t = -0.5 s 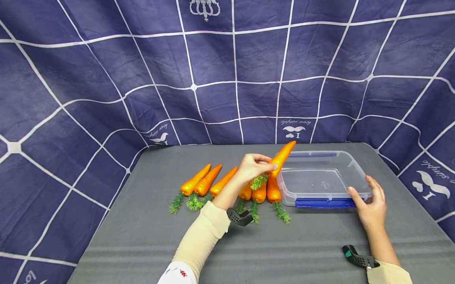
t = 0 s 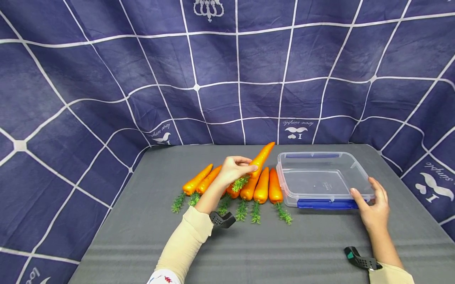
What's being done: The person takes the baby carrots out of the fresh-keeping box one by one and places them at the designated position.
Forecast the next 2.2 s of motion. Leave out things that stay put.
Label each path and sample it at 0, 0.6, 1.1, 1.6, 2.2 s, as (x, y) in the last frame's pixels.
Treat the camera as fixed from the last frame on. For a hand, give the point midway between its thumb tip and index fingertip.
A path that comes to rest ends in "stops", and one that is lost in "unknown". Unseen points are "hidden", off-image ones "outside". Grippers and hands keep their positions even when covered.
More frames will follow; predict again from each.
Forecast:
orange toy carrot with green leaves: (259, 162) (233, 163) (211, 164) (191, 168) hidden
left hand: (253, 166) (226, 167) (203, 168) (182, 173) unknown

